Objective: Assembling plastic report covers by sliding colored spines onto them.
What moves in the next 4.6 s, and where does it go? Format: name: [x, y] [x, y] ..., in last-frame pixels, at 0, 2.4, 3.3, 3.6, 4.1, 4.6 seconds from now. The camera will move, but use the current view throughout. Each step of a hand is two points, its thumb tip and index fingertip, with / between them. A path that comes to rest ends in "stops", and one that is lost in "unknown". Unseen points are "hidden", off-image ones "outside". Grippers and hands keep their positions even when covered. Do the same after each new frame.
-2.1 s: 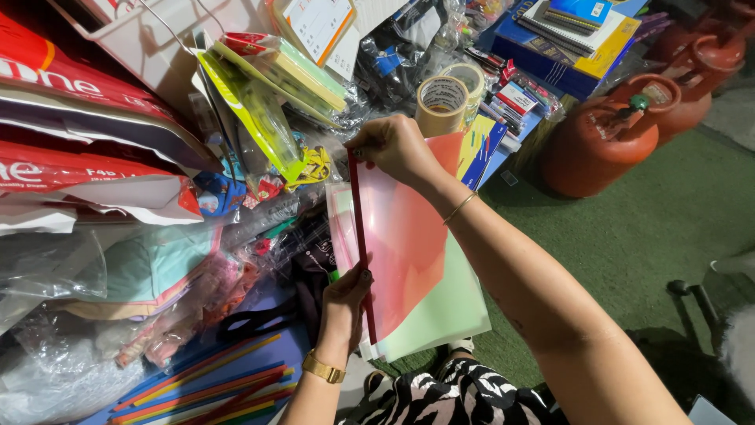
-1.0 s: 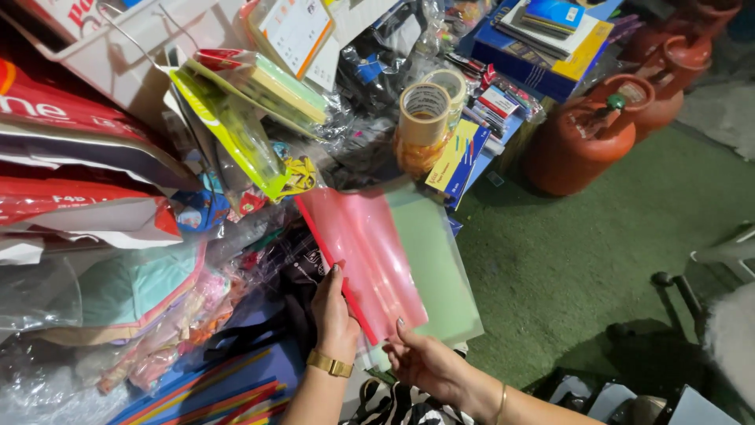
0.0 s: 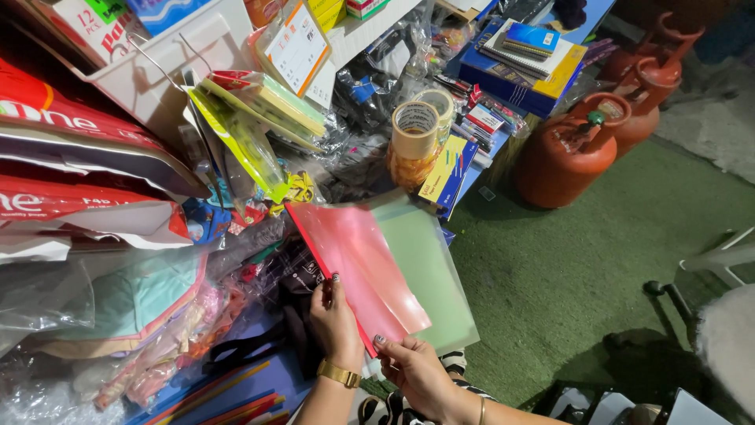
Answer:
red plastic report cover with red spine: [360, 272] outside hidden hidden hidden hidden
pale yellow-green plastic report cover: [427, 274] [427, 274] [388, 287] [383, 311] [346, 337] [351, 322]
left hand: [336, 278]/[340, 279] outside [430, 324]/[391, 287] [343, 322]/[346, 288] [286, 342]/[261, 304] [284, 355]/[295, 355]
right hand: [382, 341]/[387, 352] [456, 320]/[480, 297] [440, 352]/[431, 335] [448, 296]/[438, 286] [412, 294]/[400, 258] [406, 268]/[396, 271]

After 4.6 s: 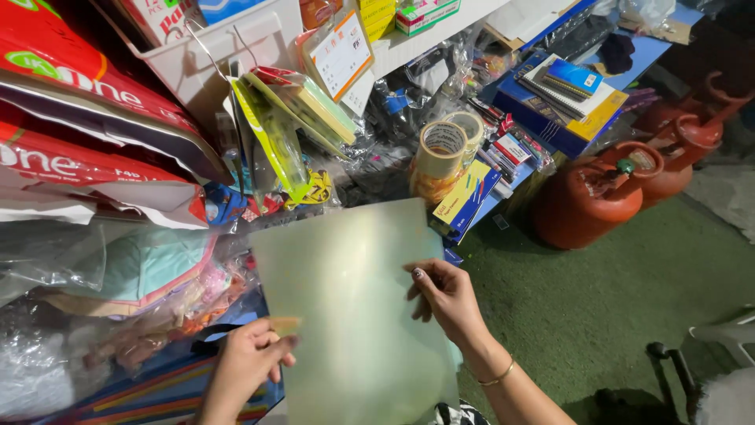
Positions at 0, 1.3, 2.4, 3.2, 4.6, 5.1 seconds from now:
pale yellow-green plastic report cover: [352, 316] [430, 296] [397, 320] [380, 325] [373, 362] [373, 363]
green plastic slide spine: outside outside [304, 332] [322, 267] [233, 301] [233, 298]
left hand: [286, 332]/[294, 335] outside/[220, 413] [304, 270]/[312, 273] [336, 277]/[337, 274] [170, 272]/[175, 263] [170, 261]/[181, 249]
right hand: [416, 272]/[406, 273] [446, 283]/[444, 281] [425, 289]/[420, 287] [361, 264]/[358, 226] [324, 330]/[329, 330] [324, 340]/[327, 339]

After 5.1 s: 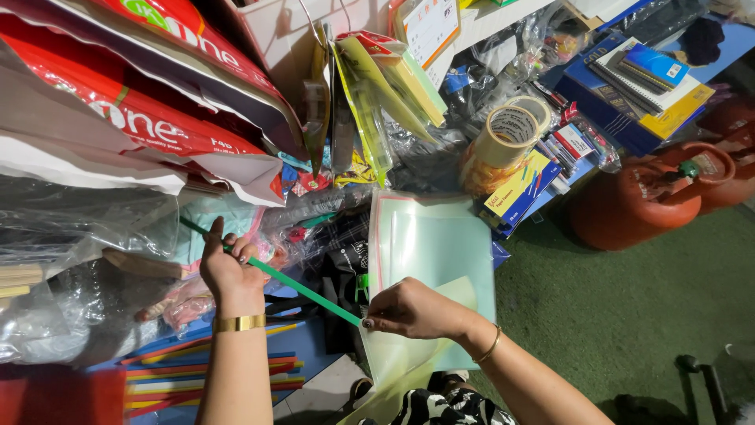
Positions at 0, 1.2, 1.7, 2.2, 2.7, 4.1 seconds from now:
pale yellow-green plastic report cover: [407, 352] [412, 351] [416, 350] [414, 355] [423, 361] [424, 363]
green plastic slide spine: [271, 273] [285, 263] [284, 260] [299, 255] stops
left hand: [209, 229]/[220, 218] [230, 208]/[237, 201] [225, 211]/[232, 196] [275, 237]/[289, 222] [289, 235]/[304, 222] [286, 240]/[301, 225]

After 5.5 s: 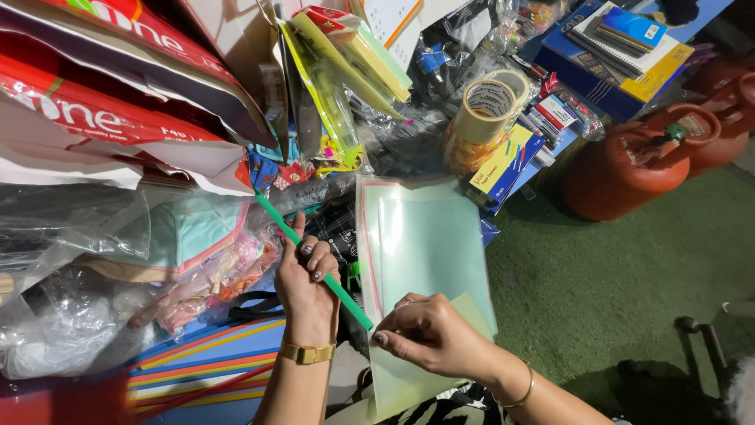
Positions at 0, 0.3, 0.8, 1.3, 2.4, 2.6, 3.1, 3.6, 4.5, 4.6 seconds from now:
pale yellow-green plastic report cover: [422, 368] [424, 371] [422, 370] [424, 372] [412, 321] [409, 310] [404, 305] [388, 291] [381, 293] [381, 293]
green plastic slide spine: [314, 261] [308, 262] [312, 268] [311, 267] [338, 271] [339, 271] [329, 267] [332, 290] stops
left hand: [286, 232]/[301, 215] [268, 230]/[287, 211] [270, 230]/[289, 210] [270, 234]/[290, 214] [324, 244]/[340, 228] [329, 250]/[337, 230] [328, 284]/[329, 286] [331, 309]/[331, 292] [331, 306]/[331, 305] [332, 305]/[334, 299]
right hand: [382, 341]/[381, 337] [387, 335]/[384, 335] [383, 332]/[381, 341] [387, 328]/[384, 340] [345, 283]/[352, 279] [349, 258]/[347, 254] [335, 235]/[327, 234] [318, 210]/[315, 210] [323, 191]/[315, 185] [321, 190]/[317, 185]

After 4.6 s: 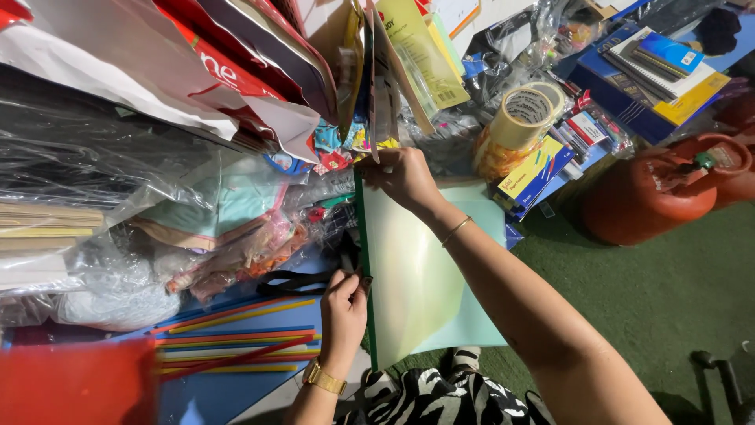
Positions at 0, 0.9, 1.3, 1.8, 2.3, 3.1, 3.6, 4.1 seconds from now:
pale yellow-green plastic report cover: [410, 274] [421, 272] [404, 261] [418, 252] [415, 250] [406, 257] [388, 285] [371, 294]
green plastic slide spine: [366, 269] [368, 269] [367, 266] [374, 263] [369, 261] [367, 256] [374, 243] [359, 253]
left hand: [362, 282]/[364, 276] [365, 276]/[366, 272] [355, 260]/[364, 254] [355, 252]/[363, 256] [351, 252]/[362, 258] [369, 257]/[360, 252] [356, 292]/[352, 267] [348, 303]/[352, 270]
right hand: [364, 171]/[360, 166] [363, 173]/[362, 153] [413, 365]/[412, 380] [408, 318]/[406, 329] [401, 317]/[402, 327] [414, 313]/[412, 365] [398, 207]/[395, 190] [390, 209]/[390, 207]

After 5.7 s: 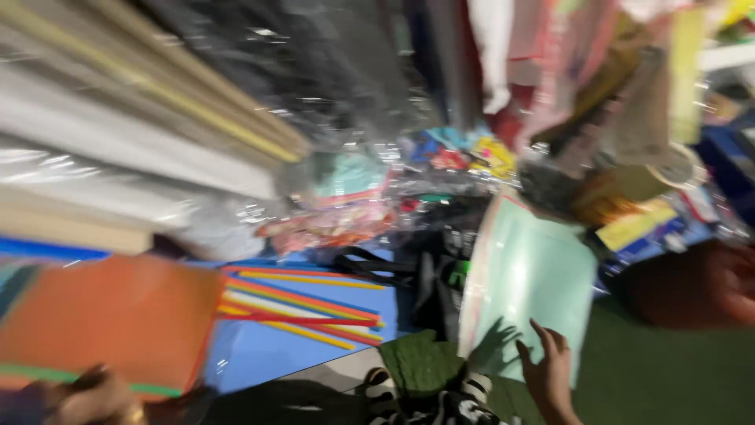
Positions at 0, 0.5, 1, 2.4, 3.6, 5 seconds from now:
pale yellow-green plastic report cover: [112, 328] [146, 311] [178, 294] [125, 317] stops
pale teal plastic report cover: [533, 289] [532, 307] [552, 318] [555, 314] [546, 300] [549, 300]
bunch of colored plastic spines: [301, 309] [301, 309] [301, 309] [301, 309] [315, 306] [317, 310]
right hand: [521, 346]/[534, 323] [556, 363]/[576, 362] [593, 375]/[596, 368] [569, 347]/[564, 331] [565, 335]/[563, 320] [564, 334]/[562, 321]

